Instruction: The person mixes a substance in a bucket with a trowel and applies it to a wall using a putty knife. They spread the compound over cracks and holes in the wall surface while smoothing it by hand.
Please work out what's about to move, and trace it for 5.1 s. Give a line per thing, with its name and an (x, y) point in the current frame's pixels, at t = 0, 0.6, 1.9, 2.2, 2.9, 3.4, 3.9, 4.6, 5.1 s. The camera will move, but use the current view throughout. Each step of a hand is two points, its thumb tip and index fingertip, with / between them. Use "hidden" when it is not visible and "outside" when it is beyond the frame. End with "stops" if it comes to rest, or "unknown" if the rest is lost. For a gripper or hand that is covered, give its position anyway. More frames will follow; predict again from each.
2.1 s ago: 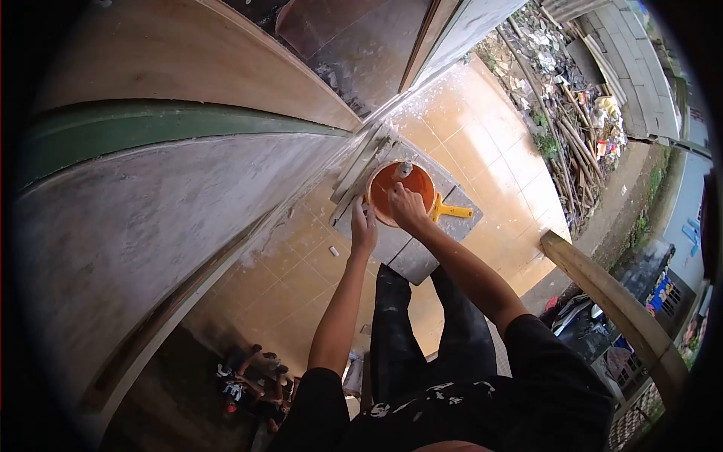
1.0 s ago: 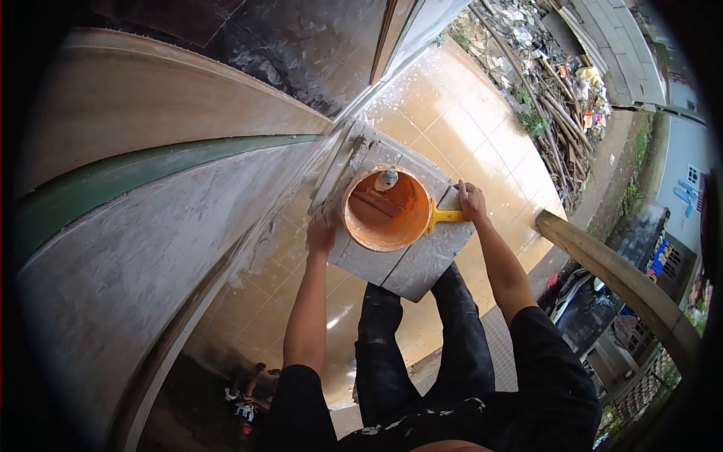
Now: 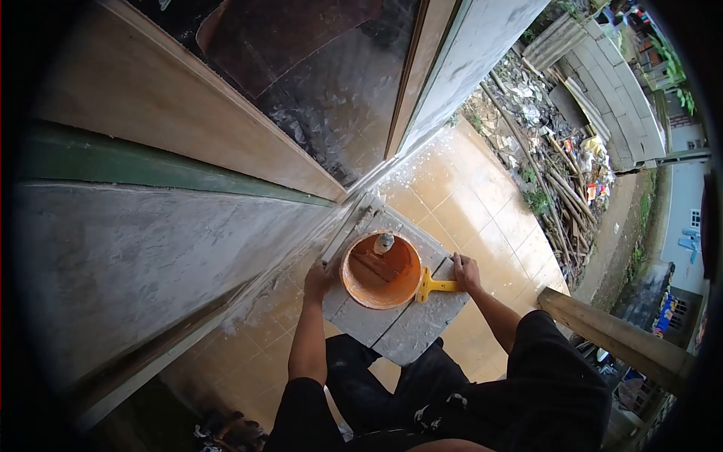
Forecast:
wooden step stool: (391, 299) (391, 299) (391, 299) (391, 299) (391, 299) (383, 283) (384, 281) (414, 281) (477, 249)
orange bucket: (382, 270) (382, 270) (382, 270) (382, 270) (382, 270) (365, 256) (360, 252) (395, 254) (474, 221)
yellow scraper: (436, 286) (436, 286) (436, 286) (436, 286) (436, 286) (422, 274) (421, 274) (448, 269) (511, 228)
left hand: (337, 261)/(326, 265) (331, 263)/(323, 267) (356, 328)/(343, 317) (378, 357)/(363, 345) (375, 355)/(360, 342) (383, 308)/(365, 316) (386, 313)/(371, 316) (415, 303)/(402, 310) (469, 274)/(458, 283)
right hand: (455, 254)/(453, 260) (454, 256)/(451, 260) (449, 270)/(450, 254) (448, 269)/(446, 256) (449, 265)/(438, 248) (438, 283)/(432, 272) (437, 277)/(428, 266) (453, 264)/(443, 253) (499, 232)/(486, 221)

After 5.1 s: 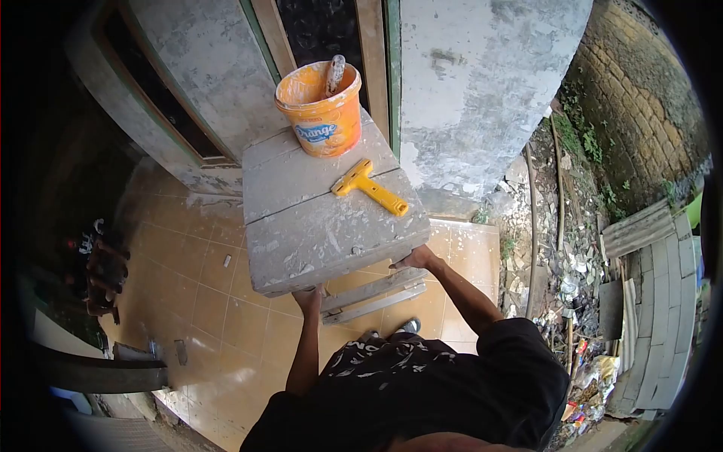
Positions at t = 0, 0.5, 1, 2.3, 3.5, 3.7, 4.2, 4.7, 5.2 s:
wooden step stool: (330, 209) (419, 217) stops
orange bucket: (321, 110) (436, 111) (452, 111) stops
yellow scraper: (368, 186) (481, 194) (493, 193) stops
dark red putty knife: hidden hidden hidden hidden (433, 143) (433, 143) (433, 143) (434, 136) (439, 122)
left hand: (321, 278)/(302, 271) (398, 292)/(379, 282) (382, 317)/(375, 302) (349, 129)/(344, 117) (352, 170)/(336, 170) (377, 111)/(371, 123) (408, 90)/(403, 97) (416, 78)/(408, 84) (415, 83)/(408, 90)
right hand: (393, 271)/(389, 241) (464, 275)/(466, 246) (448, 322)/(466, 313) (547, 209)/(550, 199) (512, 214)/(518, 206) (511, 212)/(514, 208) (473, 83)/(473, 86) (436, 113)/(440, 124) (430, 96)/(446, 115)

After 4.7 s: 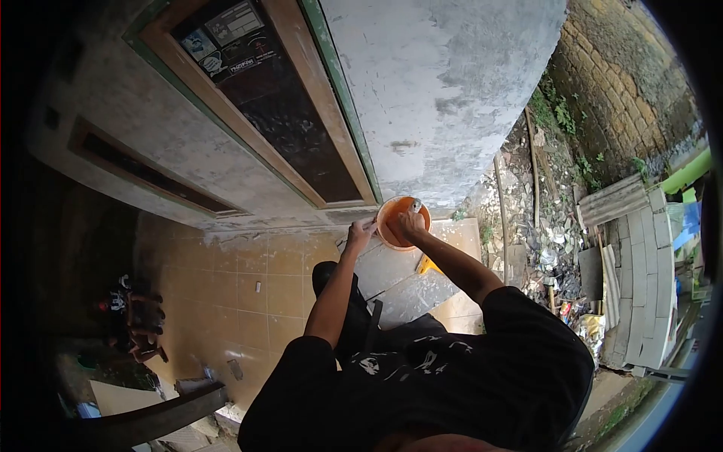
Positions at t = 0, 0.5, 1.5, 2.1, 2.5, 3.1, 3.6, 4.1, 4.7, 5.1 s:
dark red putty knife: (398, 228) (398, 228) (379, 34) outside outside hidden hidden hidden hidden hidden
left hand: (378, 222)/(375, 217) (378, 223)/(375, 220) outside unknown
right hand: (396, 220)/(399, 224) (389, 221)/(401, 228) (381, 31)/(372, 33) outside outside unknown

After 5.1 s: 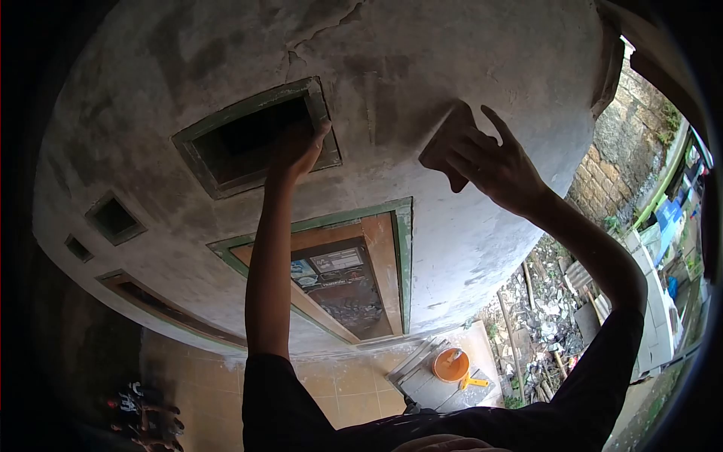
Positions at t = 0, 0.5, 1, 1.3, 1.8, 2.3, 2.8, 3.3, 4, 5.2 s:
dark red putty knife: (451, 145) (382, 70) (413, 214) (509, 243) (547, 250) (564, 149) (586, 119) (534, 189) (531, 184) (583, 140)
left hand: (329, 116)/(316, 140) (330, 118)/(316, 144) (330, 122)/(317, 143) (320, 118)/(307, 131) (449, 125)/(446, 124) (497, 88)/(512, 65) unknown
right hand: (462, 171)/(450, 155) (398, 83)/(379, 64) (422, 231)/(413, 219) (517, 246)/(515, 246) (557, 258)/(551, 255) (577, 154)/(569, 152) (588, 133)/(593, 121) (537, 204)/(532, 188) (535, 208)/(537, 188) (586, 159)/(588, 140)

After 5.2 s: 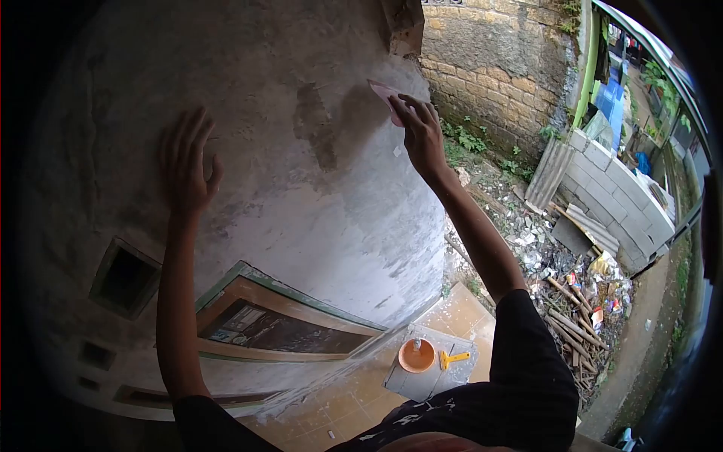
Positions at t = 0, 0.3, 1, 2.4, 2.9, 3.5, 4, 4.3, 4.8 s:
dark red putty knife: (387, 99) (333, 69) outside (296, 108) (208, 13) outside outside (317, 8) outside
right hand: (406, 117)/(391, 95) (352, 87)/(331, 70) outside (313, 88)/(301, 88) (248, 14)/(203, 13) outside outside (347, 26)/(315, 11) outside

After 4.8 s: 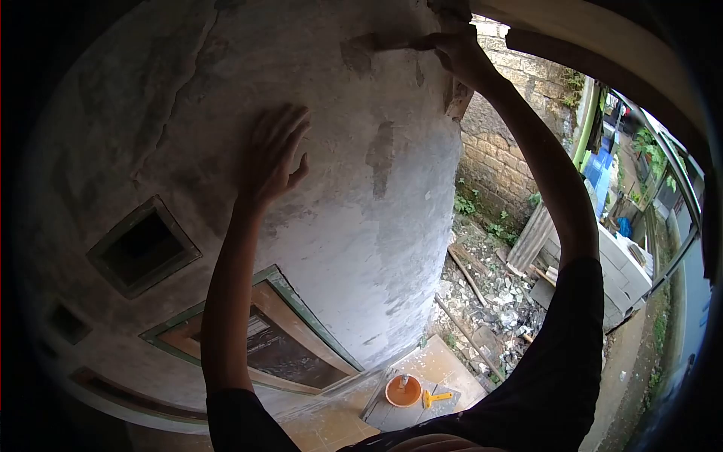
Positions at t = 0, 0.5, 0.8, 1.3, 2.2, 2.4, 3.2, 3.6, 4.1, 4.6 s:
dark red putty knife: (398, 44) (387, 22) (403, 276) (425, 366) (400, 393) (400, 394) (400, 392) (401, 389) (408, 395) (422, 333)
left hand: (302, 152)/(307, 121) (303, 153)/(303, 124) (303, 166)/(311, 154) (368, 374)/(367, 377) (382, 399)/(384, 400) (379, 394)/(383, 396) (381, 397)/(383, 397) (383, 399)/(381, 397) (394, 400)/(384, 399) (349, 351)/(338, 335)
right hand: (432, 49)/(419, 43) (396, 45)/(375, 24) (409, 285)/(403, 285) (431, 366)/(431, 371) (400, 393)/(402, 395) (399, 393)/(401, 395) (398, 394)/(400, 396) (403, 392)/(405, 394) (411, 398)/(415, 401) (433, 341)/(431, 340)

